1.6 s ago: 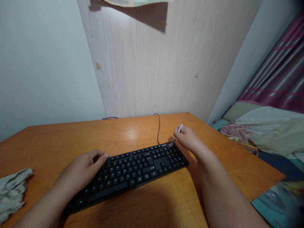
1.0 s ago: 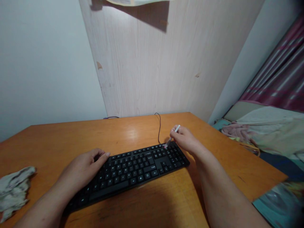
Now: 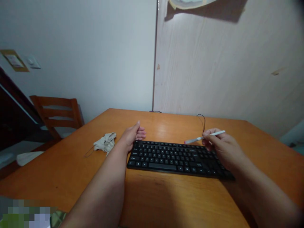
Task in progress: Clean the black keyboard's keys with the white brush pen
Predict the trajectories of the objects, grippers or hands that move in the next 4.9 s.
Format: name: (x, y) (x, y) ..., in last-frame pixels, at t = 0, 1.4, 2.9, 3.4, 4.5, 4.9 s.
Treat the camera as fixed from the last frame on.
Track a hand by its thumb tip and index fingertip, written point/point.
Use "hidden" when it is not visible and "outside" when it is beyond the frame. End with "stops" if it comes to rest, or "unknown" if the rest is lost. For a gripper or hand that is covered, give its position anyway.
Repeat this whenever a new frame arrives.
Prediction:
white brush pen: (205, 137) (150, 134) (155, 139) (165, 138) (152, 141) (162, 141)
right hand: (203, 133)/(205, 139) (146, 132)/(149, 136) (153, 138)/(155, 140) (162, 135)/(165, 139) (149, 139)/(151, 142) (159, 138)/(162, 142)

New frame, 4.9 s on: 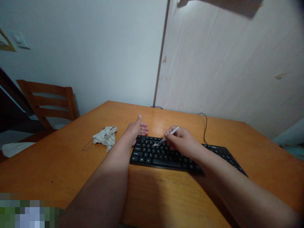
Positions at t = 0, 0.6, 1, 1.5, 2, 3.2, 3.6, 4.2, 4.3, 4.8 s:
white brush pen: (167, 137) (184, 136) (180, 136) (193, 135) (165, 132) (216, 137) (203, 142) (226, 138) (221, 139) (220, 141)
left hand: (140, 116)/(147, 126) (141, 116)/(147, 126) (142, 116)/(146, 126) (141, 116)/(147, 126) (141, 116)/(147, 126) (142, 117)/(146, 127) (143, 117)/(146, 126) (144, 119)/(145, 127) (144, 120)/(145, 126) (144, 123)/(145, 127)
right hand: (164, 134)/(166, 138) (181, 135)/(183, 139) (177, 131)/(179, 137) (190, 131)/(191, 137) (164, 132)/(165, 132) (212, 134)/(213, 138) (199, 138)/(202, 143) (221, 135)/(224, 138) (218, 135)/(220, 138) (217, 136)/(220, 142)

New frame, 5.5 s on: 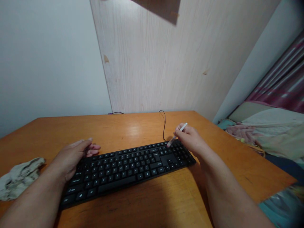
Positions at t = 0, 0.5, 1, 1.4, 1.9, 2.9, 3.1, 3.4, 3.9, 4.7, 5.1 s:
white brush pen: (177, 135) (185, 133) (183, 134) (188, 131) (188, 132) (171, 137) (168, 139) (170, 138) (156, 144) (94, 160) (100, 158)
right hand: (175, 132)/(177, 135) (182, 130)/(183, 133) (180, 132)/(182, 135) (186, 129)/(187, 133) (185, 129)/(186, 133) (169, 136)/(170, 139) (165, 136)/(167, 140) (166, 137)/(168, 140) (153, 140)/(156, 146) (84, 158)/(95, 159) (93, 156)/(99, 159)

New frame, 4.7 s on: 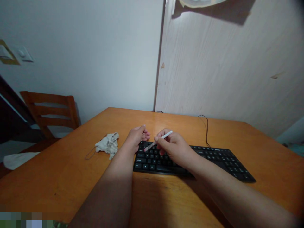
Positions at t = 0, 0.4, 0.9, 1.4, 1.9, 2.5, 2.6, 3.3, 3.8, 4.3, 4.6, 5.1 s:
white brush pen: (158, 141) (157, 142) (178, 142) (184, 137) (154, 139) (153, 140) (152, 140) (156, 143) (168, 137) (178, 131) (180, 129) (182, 128)
left hand: (145, 126)/(147, 132) (146, 126)/(147, 132) (146, 126)/(147, 132) (146, 126)/(147, 132) (145, 125)/(147, 131) (143, 124)/(145, 130) (142, 123)/(145, 130) (141, 123)/(145, 130) (145, 122)/(147, 127) (170, 130)/(171, 137) (173, 133)/(172, 140) (173, 134)/(170, 144)
right hand: (153, 138)/(157, 141) (154, 139)/(156, 143) (174, 139)/(176, 143) (181, 135)/(183, 138) (150, 139)/(151, 141) (148, 140)/(152, 140) (149, 139)/(152, 141) (153, 142)/(155, 145) (164, 134)/(166, 138) (177, 126)/(178, 131) (175, 125)/(174, 131) (178, 122)/(176, 129)

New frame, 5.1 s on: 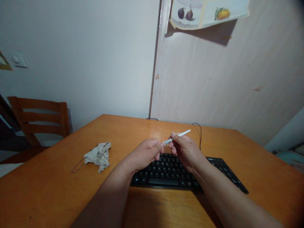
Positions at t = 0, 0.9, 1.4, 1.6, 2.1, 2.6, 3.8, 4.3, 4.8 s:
white brush pen: (175, 138) (183, 134) (178, 134) (177, 134) (178, 135) (179, 135) (145, 150) (153, 153) (166, 153)
left hand: (166, 144)/(163, 154) (164, 141)/(161, 133) (168, 143)/(171, 147) (168, 143)/(170, 149) (167, 142)/(162, 154) (144, 130)/(144, 135) (137, 134)/(139, 139) (141, 134)/(141, 140) (141, 135)/(141, 141)
right hand: (171, 132)/(169, 139) (179, 128)/(179, 133) (174, 131)/(173, 135) (174, 131)/(173, 136) (176, 130)/(175, 135) (174, 132)/(176, 135) (141, 145)/(146, 149) (149, 148)/(155, 153) (163, 149)/(166, 154)

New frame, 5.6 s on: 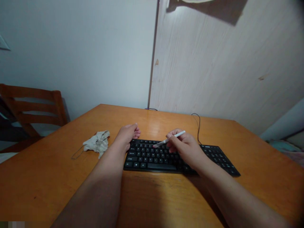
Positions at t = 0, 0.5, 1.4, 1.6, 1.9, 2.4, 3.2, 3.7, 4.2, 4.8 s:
white brush pen: (169, 139) (176, 140) (193, 137) (200, 136) (194, 137) (198, 136) (152, 142) (145, 145) (159, 145) (176, 146)
right hand: (167, 134)/(169, 140) (172, 136)/(174, 142) (190, 135)/(192, 140) (197, 134)/(199, 139) (191, 134)/(193, 139) (194, 131)/(196, 136) (149, 139)/(152, 144) (141, 143)/(144, 147) (156, 143)/(158, 147) (173, 141)/(174, 148)

